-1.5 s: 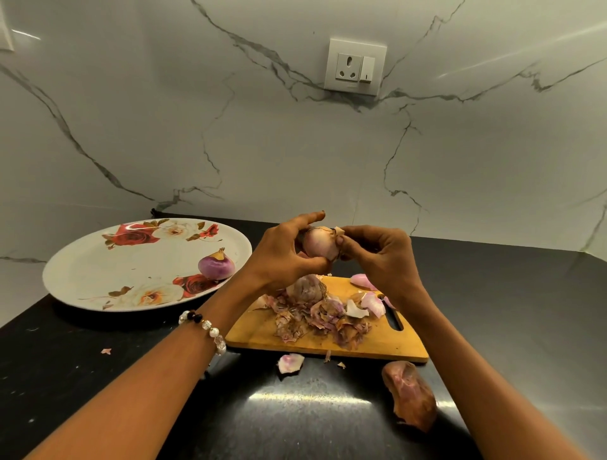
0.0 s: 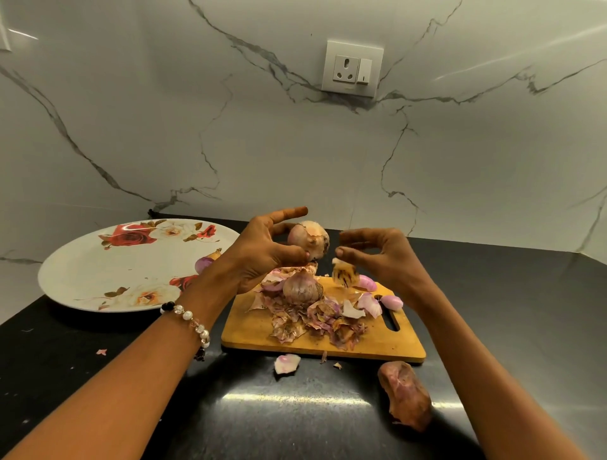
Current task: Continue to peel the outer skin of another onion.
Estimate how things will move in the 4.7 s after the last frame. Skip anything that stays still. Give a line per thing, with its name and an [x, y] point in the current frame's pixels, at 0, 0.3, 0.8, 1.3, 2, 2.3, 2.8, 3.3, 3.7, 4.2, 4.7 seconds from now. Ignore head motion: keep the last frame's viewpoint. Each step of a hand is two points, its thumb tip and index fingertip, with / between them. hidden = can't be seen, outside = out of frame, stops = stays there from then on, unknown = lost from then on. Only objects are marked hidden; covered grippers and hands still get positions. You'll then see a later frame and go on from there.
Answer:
pale purple onion with papery skin: [308, 240] [314, 249] [318, 251] [301, 232] [317, 243] [318, 240] [332, 253] stops
left hand: [309, 261]/[311, 212] [315, 269]/[318, 214] [320, 265]/[316, 207] [302, 229]/[297, 207] [307, 241]/[310, 223] [313, 238]/[318, 214] [330, 247]/[329, 236] [328, 252]/[320, 241] [315, 233]/[310, 225] [326, 249]/[324, 238] [318, 242]/[318, 236]
right hand: [338, 253]/[339, 235] [329, 255]/[326, 233] [343, 241]/[337, 233] [345, 259]/[347, 249] [330, 247]/[331, 228] [313, 268]/[323, 213] [315, 276]/[330, 216] [316, 270]/[345, 201] [315, 272]/[341, 201] [316, 272]/[347, 202] [312, 272]/[347, 206]

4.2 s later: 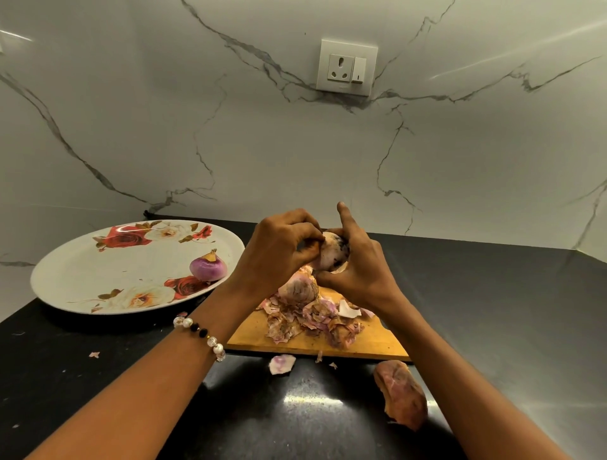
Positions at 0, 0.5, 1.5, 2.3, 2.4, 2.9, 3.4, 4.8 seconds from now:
pale purple onion with papery skin: [330, 251] [327, 252] [322, 254] [324, 254] [324, 254] [325, 254] [330, 243] [330, 237]
left hand: [321, 249]/[319, 237] [313, 242]/[313, 235] [305, 232]/[303, 228] [318, 240]/[313, 223] [317, 242]/[312, 220] [317, 244]/[314, 215] [312, 237]/[316, 216] [311, 232]/[308, 224]
right hand: [311, 272]/[342, 201] [307, 272]/[342, 205] [317, 280]/[331, 206] [318, 277]/[332, 204] [315, 276]/[330, 204] [317, 278]/[330, 203] [340, 254]/[347, 205] [339, 238]/[337, 212]

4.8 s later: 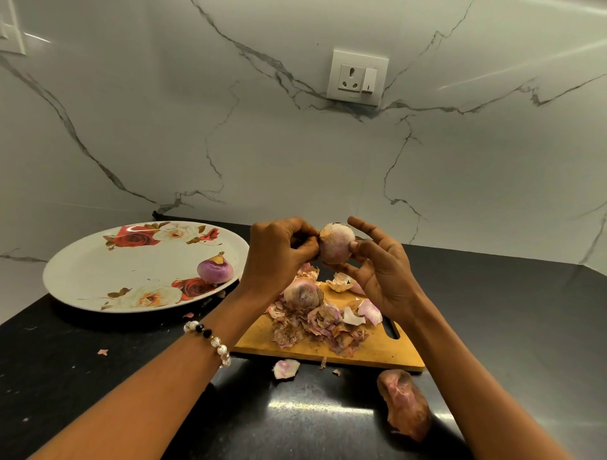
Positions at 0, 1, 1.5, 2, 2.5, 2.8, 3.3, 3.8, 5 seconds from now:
pale purple onion with papery skin: [337, 244] [344, 240] [334, 255] [336, 253] [338, 248] [338, 248] [341, 246] [344, 244] [350, 246]
left hand: [319, 238]/[316, 230] [322, 228]/[323, 214] [324, 249]/[324, 238] [323, 248]/[320, 241] [318, 232]/[316, 228] [316, 230]/[314, 225] [314, 224]/[315, 224] [300, 214]/[299, 214] [339, 246]/[334, 228]
right hand: [346, 245]/[345, 219] [360, 238]/[348, 222] [353, 244]/[339, 230] [352, 248]/[342, 228] [356, 241]/[346, 224] [355, 240]/[343, 225] [346, 250]/[343, 218] [353, 252]/[344, 215] [357, 248]/[346, 215]

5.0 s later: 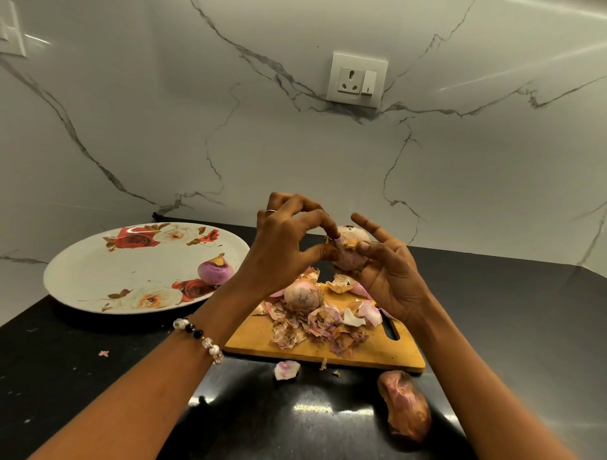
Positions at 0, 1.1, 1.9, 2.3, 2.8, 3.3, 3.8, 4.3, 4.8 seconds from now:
pale purple onion with papery skin: [350, 248] [352, 244] [343, 251] [357, 237] [345, 245] [347, 244] [345, 247] [341, 246] [352, 240]
left hand: [340, 248]/[335, 230] [342, 246]/[335, 229] [323, 250]/[328, 242] [333, 235]/[326, 230] [324, 243]/[322, 235] [329, 241]/[329, 242] [313, 237]/[318, 232] [319, 240]/[320, 245] [301, 227]/[304, 238]
right hand: [357, 250]/[346, 216] [357, 239]/[351, 220] [347, 248]/[346, 228] [363, 245]/[364, 213] [346, 260]/[353, 215] [349, 261]/[355, 217] [347, 262]/[356, 216] [340, 264]/[362, 209] [355, 258]/[358, 211]

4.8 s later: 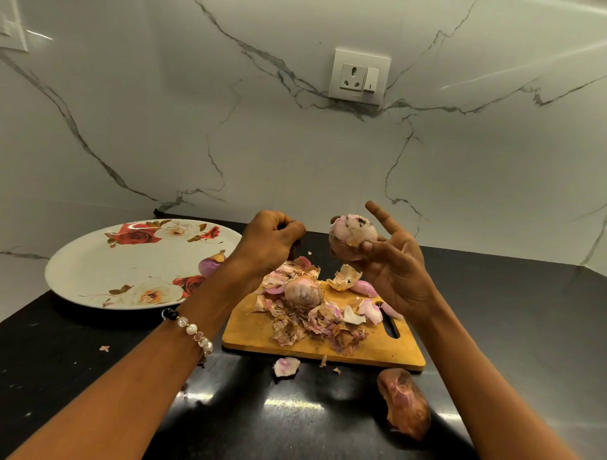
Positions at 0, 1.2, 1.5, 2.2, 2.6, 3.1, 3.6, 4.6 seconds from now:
pale purple onion with papery skin: [353, 237] [345, 249] [361, 243] [343, 258] [341, 269] [341, 270] [337, 277] [338, 276]
left hand: [301, 224]/[304, 235] [314, 220]/[304, 225] [297, 213]/[287, 218] [323, 225]/[319, 203] [325, 266]/[331, 252] [326, 264]/[328, 256] [321, 267]/[320, 257] [330, 269]/[333, 257]
right hand: [356, 255]/[359, 208] [352, 263]/[349, 210] [365, 254]/[363, 195] [351, 261]/[363, 206] [344, 264]/[361, 211] [345, 263]/[364, 213] [339, 268]/[355, 218] [339, 267]/[356, 220]

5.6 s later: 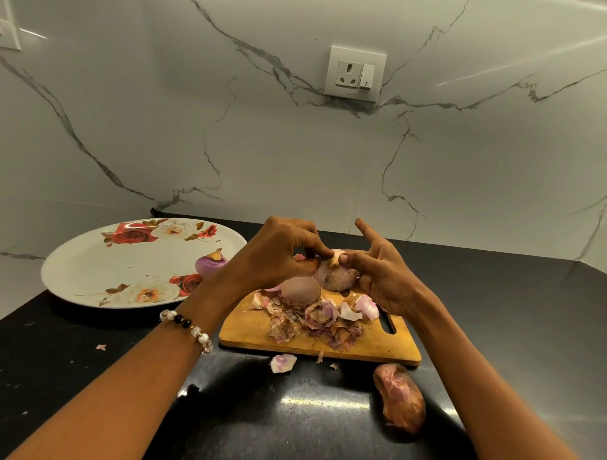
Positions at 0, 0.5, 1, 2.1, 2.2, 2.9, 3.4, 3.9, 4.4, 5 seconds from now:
pale purple onion with papery skin: [337, 271] [341, 261] [338, 266] [337, 268] [337, 268] [341, 259] [338, 264] [343, 252] [353, 248] [350, 247]
left hand: [324, 265]/[330, 252] [327, 258]/[328, 246] [323, 265]/[322, 251] [322, 271]/[323, 254] [321, 269]/[325, 252] [326, 256]/[324, 241] [321, 259]/[318, 251] [304, 228]/[299, 229] [310, 235]/[306, 242] [336, 244]/[333, 224]
right hand: [339, 261]/[353, 221] [345, 254]/[362, 214] [338, 257]/[361, 212] [337, 259]/[362, 212] [336, 258]/[362, 213] [346, 252]/[362, 209] [339, 255]/[360, 209] [347, 248]/[361, 206] [358, 250]/[363, 199] [357, 246]/[370, 210]

